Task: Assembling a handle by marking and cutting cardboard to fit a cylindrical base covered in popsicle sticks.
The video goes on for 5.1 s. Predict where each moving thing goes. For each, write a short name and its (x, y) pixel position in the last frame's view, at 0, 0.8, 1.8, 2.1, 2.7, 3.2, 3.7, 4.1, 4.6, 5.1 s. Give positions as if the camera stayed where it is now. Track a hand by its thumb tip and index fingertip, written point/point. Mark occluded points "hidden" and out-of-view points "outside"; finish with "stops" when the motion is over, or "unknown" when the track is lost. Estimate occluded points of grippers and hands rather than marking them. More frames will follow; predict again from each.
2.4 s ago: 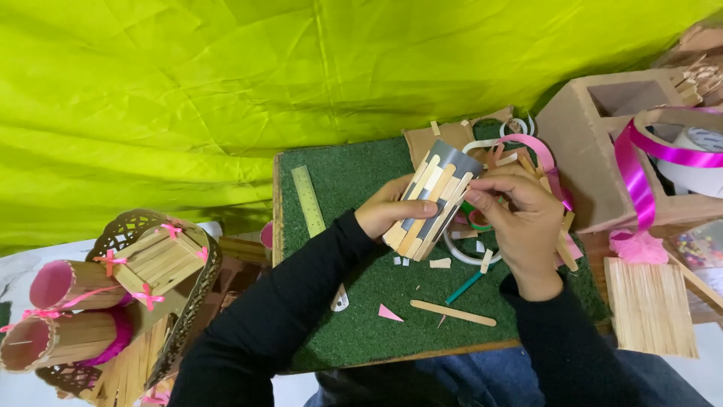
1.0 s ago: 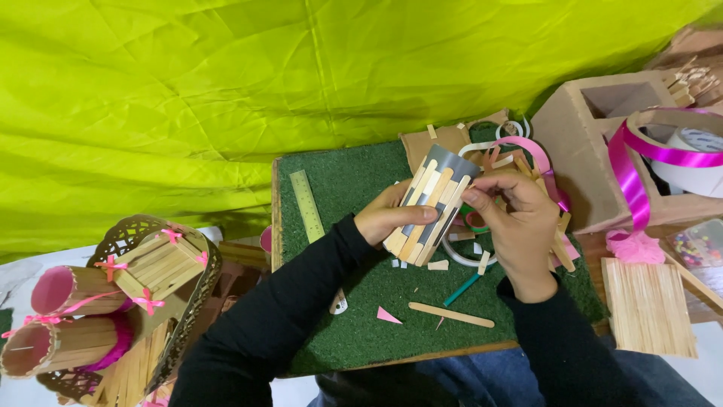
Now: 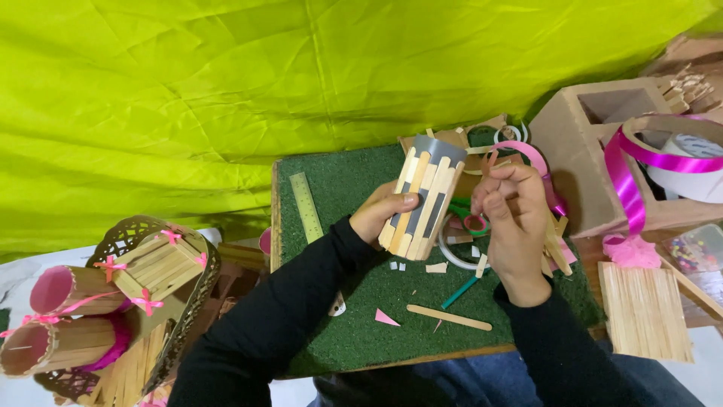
gray cylinder covered in popsicle sticks: (423, 199) (378, 156) (375, 150) (379, 154) (428, 194) (429, 195) stops
small cut popsicle stick piece: hidden (387, 238) (397, 243) (400, 245) (462, 192) (459, 193) (461, 192) (461, 191) (462, 192) hidden
left hand: (421, 198)/(434, 191) (369, 157)/(390, 151) (350, 137)/(381, 136) (360, 142)/(390, 145) (422, 194)/(433, 196) (425, 194)/(435, 196) (428, 196)/(437, 197) stops
right hand: (493, 188)/(496, 174) (434, 234)/(433, 226) (394, 245)/(396, 243) (406, 250)/(405, 245) (466, 195)/(475, 187) (463, 190)/(471, 182) (462, 188)/(471, 183) (462, 186)/(471, 183) (462, 186)/(473, 182) (462, 185)/(477, 183)

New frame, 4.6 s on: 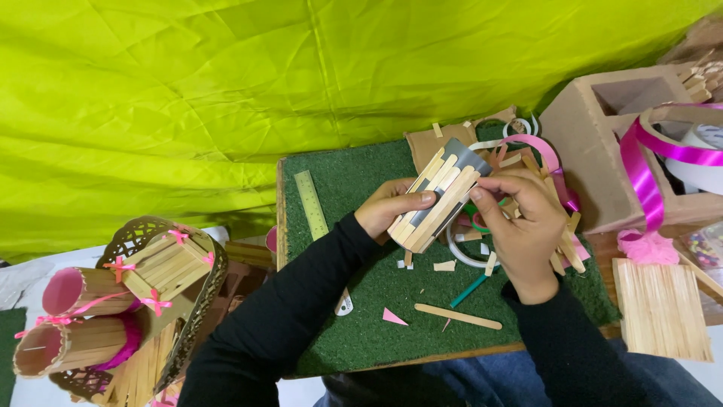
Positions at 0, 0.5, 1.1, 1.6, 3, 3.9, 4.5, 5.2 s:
gray cylinder covered in popsicle sticks: (438, 196) (439, 197) (439, 192) (406, 157) (398, 160) (431, 191) (437, 197) (428, 184)
small cut popsicle stick piece: (444, 266) (444, 266) (444, 266) (444, 266) (449, 211) (477, 194) (480, 190) (490, 182)
left hand: (438, 197)/(444, 196) (437, 197)/(444, 198) (437, 193)/(446, 189) (393, 148)/(403, 154) (384, 154)/(400, 155) (433, 186)/(440, 192) (439, 193)/(449, 197) (427, 179)/(436, 187)
right hand: (471, 184)/(481, 181) (470, 183)/(486, 180) (466, 190)/(492, 184) (446, 227)/(451, 219) (444, 220)/(444, 198) (484, 191)/(490, 179) (486, 185)/(496, 170) (496, 185)/(490, 169)

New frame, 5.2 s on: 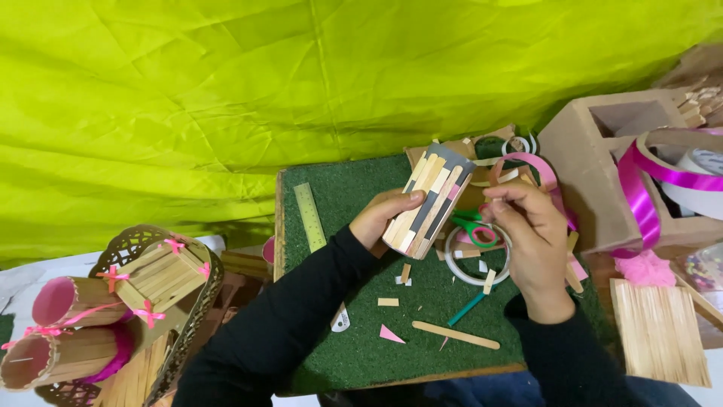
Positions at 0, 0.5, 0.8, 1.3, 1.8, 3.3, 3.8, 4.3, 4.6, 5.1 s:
gray cylinder covered in popsicle sticks: (428, 201) (424, 199) (425, 198) (425, 198) (426, 197) (423, 190) (428, 196) (429, 195) (417, 187) (383, 169)
small cut popsicle stick piece: (490, 201) (464, 177) (458, 178) (452, 180) (452, 180) hidden hidden hidden hidden hidden
left hand: (427, 197)/(436, 203) (415, 193)/(437, 201) (426, 189)/(433, 199) (425, 188)/(431, 199) (426, 192)/(435, 196) (414, 184)/(422, 179) (413, 192)/(423, 186) (451, 222)/(432, 189) (446, 204)/(426, 183) (398, 176)/(392, 158)
right hand: (496, 204)/(490, 187) (468, 182)/(467, 170) (457, 184)/(464, 162) (452, 184)/(458, 167) (455, 182)/(458, 169) (440, 176)/(483, 133) (443, 191)/(483, 124) (433, 194)/(484, 123) (446, 177)/(493, 114) (461, 212)/(449, 206)

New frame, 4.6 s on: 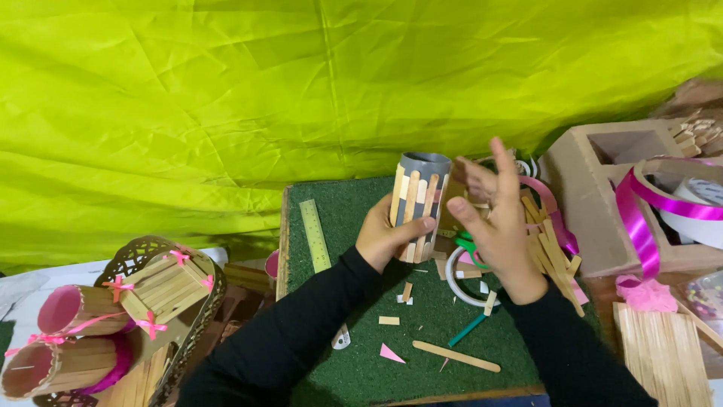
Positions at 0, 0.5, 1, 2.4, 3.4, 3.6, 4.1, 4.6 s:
gray cylinder covered in popsicle sticks: (419, 207) (386, 189) (376, 185) (428, 219) stops
left hand: (447, 224)/(428, 203) (401, 196)/(396, 177) (394, 186)/(379, 179) (448, 233)/(435, 214) (448, 237)/(437, 214) (450, 237)/(439, 216) (448, 235)/(437, 210) (448, 234)/(439, 210)
right hand: (448, 198)/(494, 139) (462, 232)/(451, 227) (446, 230)/(450, 227) (449, 207)/(456, 197) (447, 202)/(454, 195) (448, 202)/(463, 195) (438, 208)/(459, 200) (439, 215)/(487, 148)

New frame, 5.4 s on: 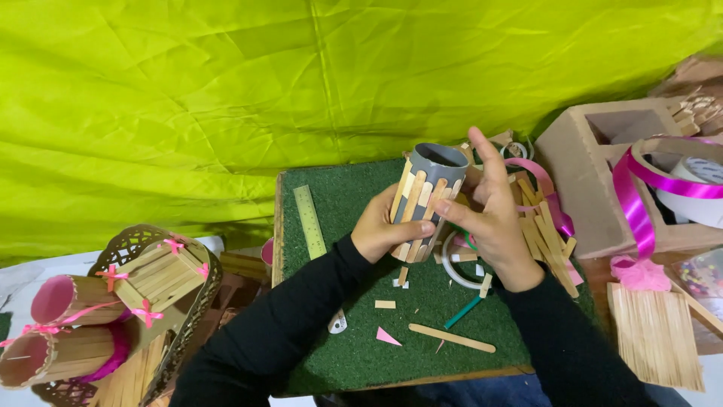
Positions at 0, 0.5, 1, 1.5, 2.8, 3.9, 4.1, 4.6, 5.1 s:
gray cylinder covered in popsicle sticks: (427, 202) (432, 196) (434, 207) (440, 197) (423, 200) (387, 169) (387, 169) (374, 168) (349, 162)
left hand: (441, 229)/(431, 197) (443, 233)/(424, 192) (437, 233)/(429, 191) (449, 247)/(427, 184) (447, 234)/(440, 194) (385, 165)/(406, 175) (396, 175)/(400, 163) (411, 204)/(368, 147) (391, 187)/(341, 145)
right hand: (442, 206)/(478, 129) (435, 204)/(473, 133) (434, 217)/(472, 134) (445, 198)/(498, 134) (450, 187)/(475, 134) (431, 193)/(439, 150) (422, 225)/(429, 154) (566, 144)/(605, 121) (433, 243)/(436, 227)

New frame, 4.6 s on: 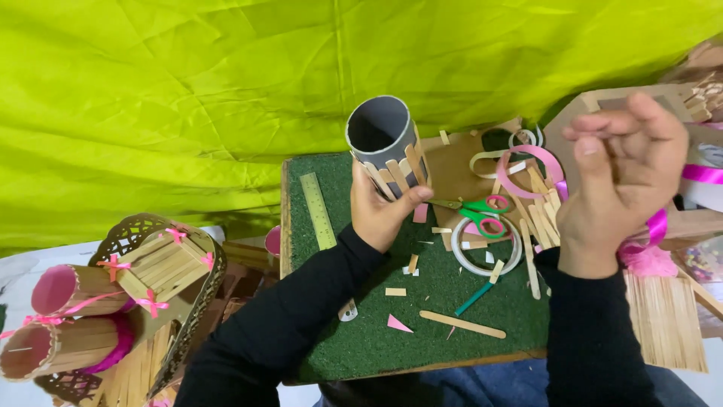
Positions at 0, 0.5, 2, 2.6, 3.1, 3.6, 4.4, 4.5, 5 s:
gray cylinder covered in popsicle sticks: (390, 153) (363, 147) (345, 139) (339, 140) (342, 138) (344, 140) (429, 197) (416, 197) (402, 220)
cardboard sheet with round cutout: (458, 167) (458, 167) (487, 176) (575, 156) (599, 141) (536, 202) (455, 212) (451, 204) (438, 200)
left hand: (428, 189)/(382, 132) (406, 172)/(354, 130) (394, 163)/(334, 129) (379, 161)/(331, 130) (380, 159)/(334, 128) (380, 161)/(336, 128) (439, 249)/(429, 190) (431, 246)/(418, 189) (420, 268)/(410, 200)
right hand: (590, 127)/(634, 103) (443, 231)/(446, 215) (443, 169)/(427, 135) (614, 125)/(596, 96) (685, 114)/(695, 84) (596, 193)/(622, 169) (471, 171)/(476, 156) (462, 170)/(469, 155) (494, 176)/(504, 159)

